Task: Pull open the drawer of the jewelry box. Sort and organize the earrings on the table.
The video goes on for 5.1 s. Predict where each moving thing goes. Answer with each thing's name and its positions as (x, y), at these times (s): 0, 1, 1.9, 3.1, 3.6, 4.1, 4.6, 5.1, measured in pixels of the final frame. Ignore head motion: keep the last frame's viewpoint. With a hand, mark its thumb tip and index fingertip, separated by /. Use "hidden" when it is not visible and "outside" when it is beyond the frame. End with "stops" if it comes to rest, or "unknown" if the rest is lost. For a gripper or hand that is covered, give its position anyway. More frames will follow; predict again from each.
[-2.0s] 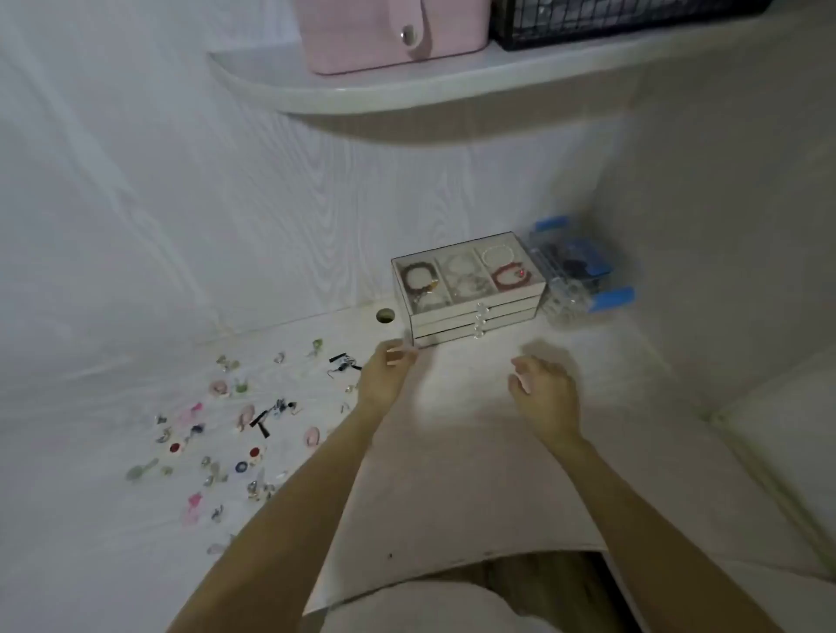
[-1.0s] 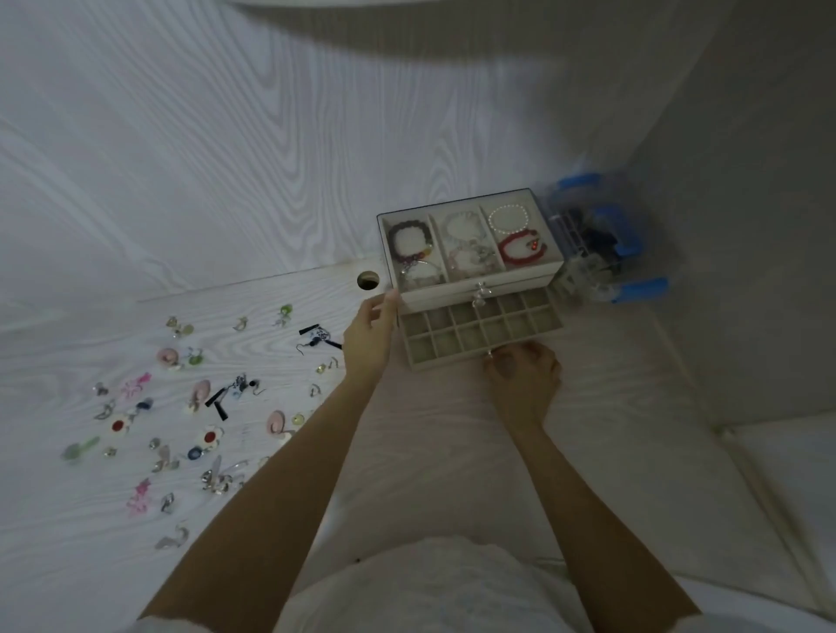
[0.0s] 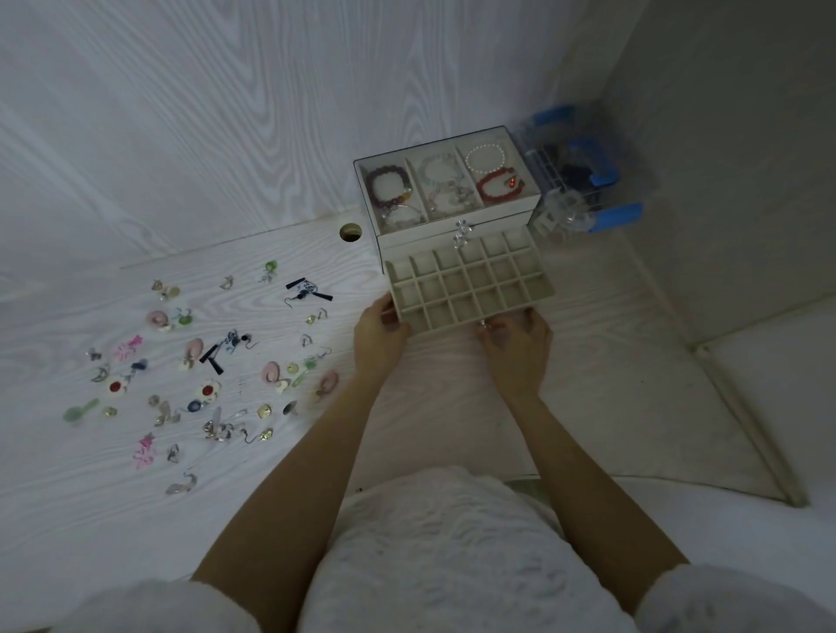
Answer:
pink ring earring with white flower: (327, 382) (324, 385) (401, 370) hidden hidden hidden hidden (392, 358)
pink ring earring with white flower: (272, 373) (272, 373) (290, 366) hidden hidden hidden hidden (382, 367)
pink oval earring with white flower: (158, 320) (158, 320) (158, 320) (158, 320) (161, 326) (163, 332) (238, 380) (400, 402)
pink oval earring with white flower: (195, 350) (195, 350) (195, 350) (195, 350) (184, 354) (174, 358) (337, 384) (455, 369)
left hand: (408, 326)/(406, 296) (225, 490)/(218, 470) (291, 360)/(292, 365) (216, 379)/(223, 365) (156, 326)/(153, 304) (144, 344)/(146, 345) (239, 378)/(238, 378) (398, 407)/(399, 384)
right hand: (481, 328)/(487, 327) (337, 396)/(323, 382) (392, 378)/(398, 367) (324, 369)/(313, 365) (180, 355)/(182, 342) (212, 370)/(191, 369) (333, 389)/(323, 386) (451, 375)/(458, 355)

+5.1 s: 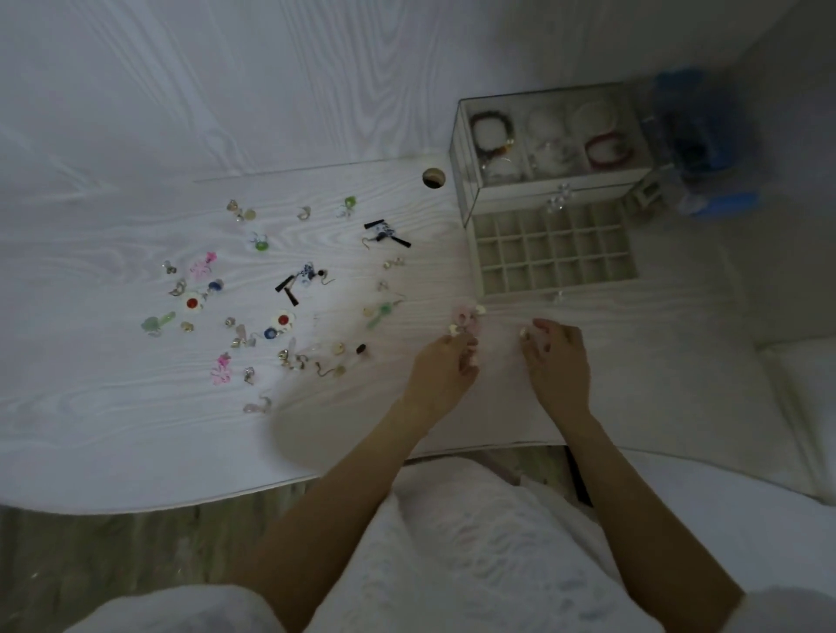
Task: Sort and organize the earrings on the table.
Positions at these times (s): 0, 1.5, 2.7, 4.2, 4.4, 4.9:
pink oval earring with white flower: (472, 358) (523, 308) stops
pale green leaf earring: (381, 312) (381, 312) (387, 338) (379, 336) (380, 325) (371, 327)
left hand: (472, 363)/(473, 341) (385, 345)/(391, 336) (253, 407)/(239, 399) (266, 359)/(263, 357) (237, 323)/(239, 317) (161, 331)/(163, 327)
right hand: (527, 340)/(534, 321) (467, 334)/(455, 328) (394, 342)/(382, 332) (374, 339)/(376, 330) (377, 331)/(374, 321) (366, 329)/(362, 319)

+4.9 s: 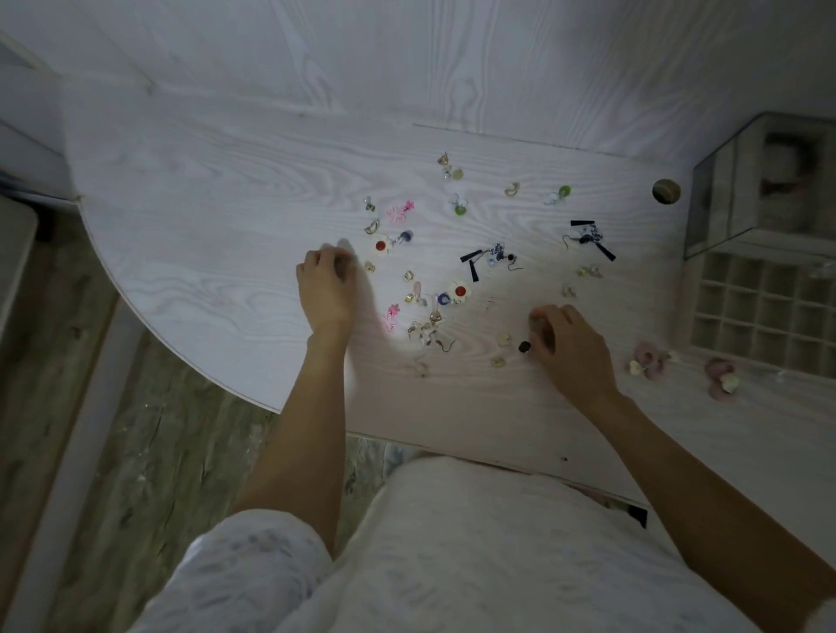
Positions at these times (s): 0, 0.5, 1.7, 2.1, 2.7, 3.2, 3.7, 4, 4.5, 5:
pale green leaf earring: (538, 329) (562, 399) (650, 406) (646, 404) stops
pale green leaf earring: (342, 261) (426, 412) (634, 403) stops
black tassel earring: (485, 258) (485, 258) (485, 258) (485, 258) (491, 253) (503, 268) (552, 316) (651, 402) (675, 411) (695, 418)
black tassel earring: (589, 236) (589, 236) (589, 236) (589, 236) (581, 235) (578, 235) (689, 364) (771, 454) (761, 444) (723, 426)
left hand: (345, 264)/(344, 260) (442, 409)/(431, 406) (617, 412)/(633, 388) (483, 356)/(489, 344) (490, 259)/(487, 236) (493, 263)/(496, 259) (557, 317)/(555, 315) (654, 400)/(656, 398) (694, 432)/(709, 421) (688, 428)/(697, 403)
right hand: (536, 331)/(535, 319) (555, 399)/(555, 390) (659, 426)/(655, 388) (609, 348)/(592, 331) (584, 239)/(582, 220) (590, 235)/(583, 233) (706, 360)/(697, 353) (799, 453)/(788, 442) (800, 476)/(799, 446) (728, 445)/(734, 409)

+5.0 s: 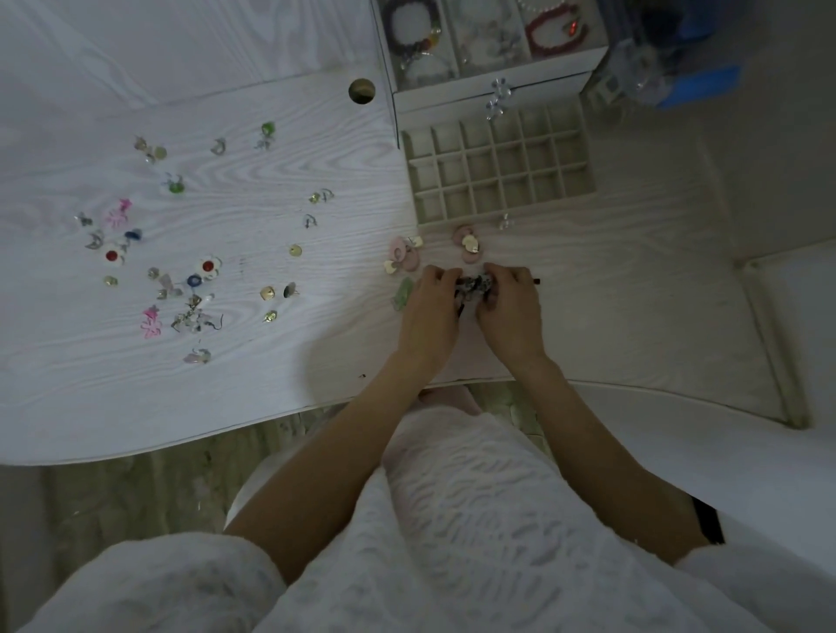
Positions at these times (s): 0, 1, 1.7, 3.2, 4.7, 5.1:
red and white flower earring with blue bead: (114, 255) (114, 255) (114, 255) (175, 229) (400, 339) (413, 334)
red and white flower earring with blue bead: (208, 268) (208, 268) (208, 268) (242, 229) (419, 333) (424, 333)
left hand: (453, 299)/(456, 274) (454, 293)/(457, 277) (272, 311)/(264, 292) (169, 226)/(171, 226) (396, 351)/(393, 318) (401, 368)/(404, 325)
right hand: (490, 298)/(487, 264) (489, 296)/(480, 271) (301, 262)/(286, 249) (231, 232)/(236, 227) (423, 346)/(420, 318) (426, 350)/(424, 317)

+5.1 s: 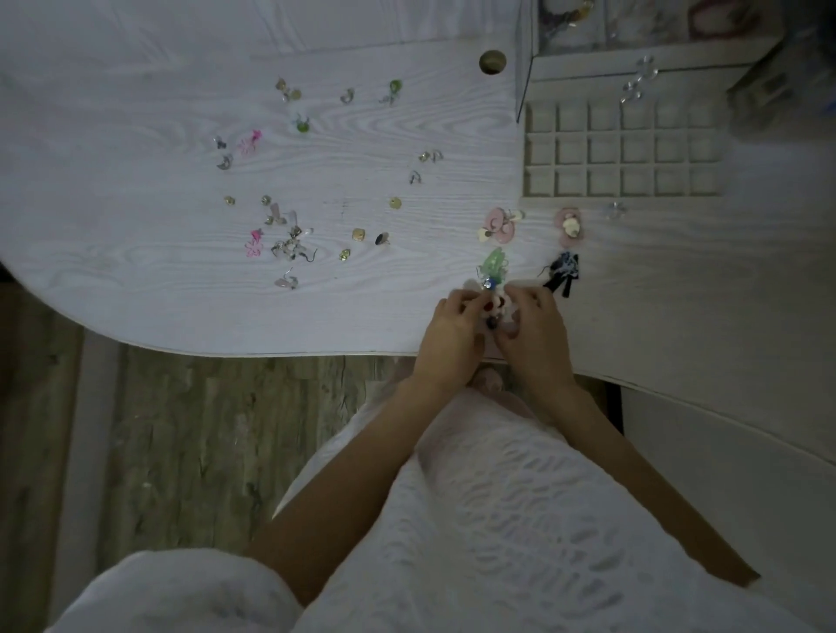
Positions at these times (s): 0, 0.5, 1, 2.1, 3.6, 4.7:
red and white flower earring with blue bead: (500, 307) (492, 312) (489, 315) (467, 303) stops
black and gold stud earring: (381, 239) (381, 239) (381, 239) (381, 239) (456, 267) (546, 322)
black and gold stud earring: (359, 234) (359, 234) (359, 234) (348, 236) (407, 246) (541, 313)
left hand: (470, 335)/(482, 293) (475, 327)/(471, 306) (468, 327)/(472, 293) (342, 236)/(341, 238) (411, 251)/(407, 243) (529, 312)/(533, 305)
right hand: (500, 323)/(504, 290) (504, 324)/(497, 293) (496, 325)/(496, 292) (401, 227)/(394, 217) (456, 264)/(456, 263) (555, 335)/(547, 307)

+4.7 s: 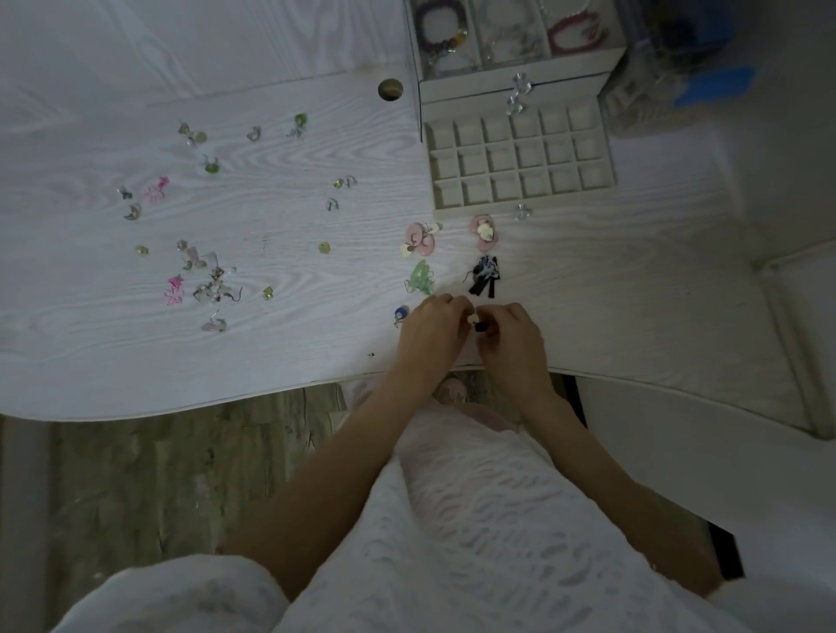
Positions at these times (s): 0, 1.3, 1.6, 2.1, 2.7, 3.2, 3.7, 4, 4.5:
small translucent pale pink earring: (214, 324) (206, 325) (205, 320) (211, 319) (315, 304) (348, 275) (357, 264) (353, 269) hidden
small translucent pale pink earring: (193, 256) (193, 256) (193, 256) (228, 251) (363, 251) (375, 245) (369, 259) (360, 263) hidden
silver dangling hook earring: (225, 290) (225, 290) (225, 290) (225, 290) (225, 290) (225, 290) (225, 290) (225, 290) (241, 258)
left hand: (462, 318)/(465, 310) (220, 325)/(213, 317) (213, 323)/(209, 320) (219, 327)/(217, 321) (315, 311)/(314, 304) (349, 289)/(347, 270) (366, 269)/(359, 260) (343, 284)/(341, 271) (240, 272)/(239, 266)
right hand: (490, 337)/(479, 311) (226, 289)/(209, 284) (220, 255)/(217, 252) (227, 247)/(228, 245) (361, 250)/(363, 253) (388, 245)/(376, 235) (374, 259)/(363, 254) (373, 261)/(357, 245) (263, 239)/(250, 237)

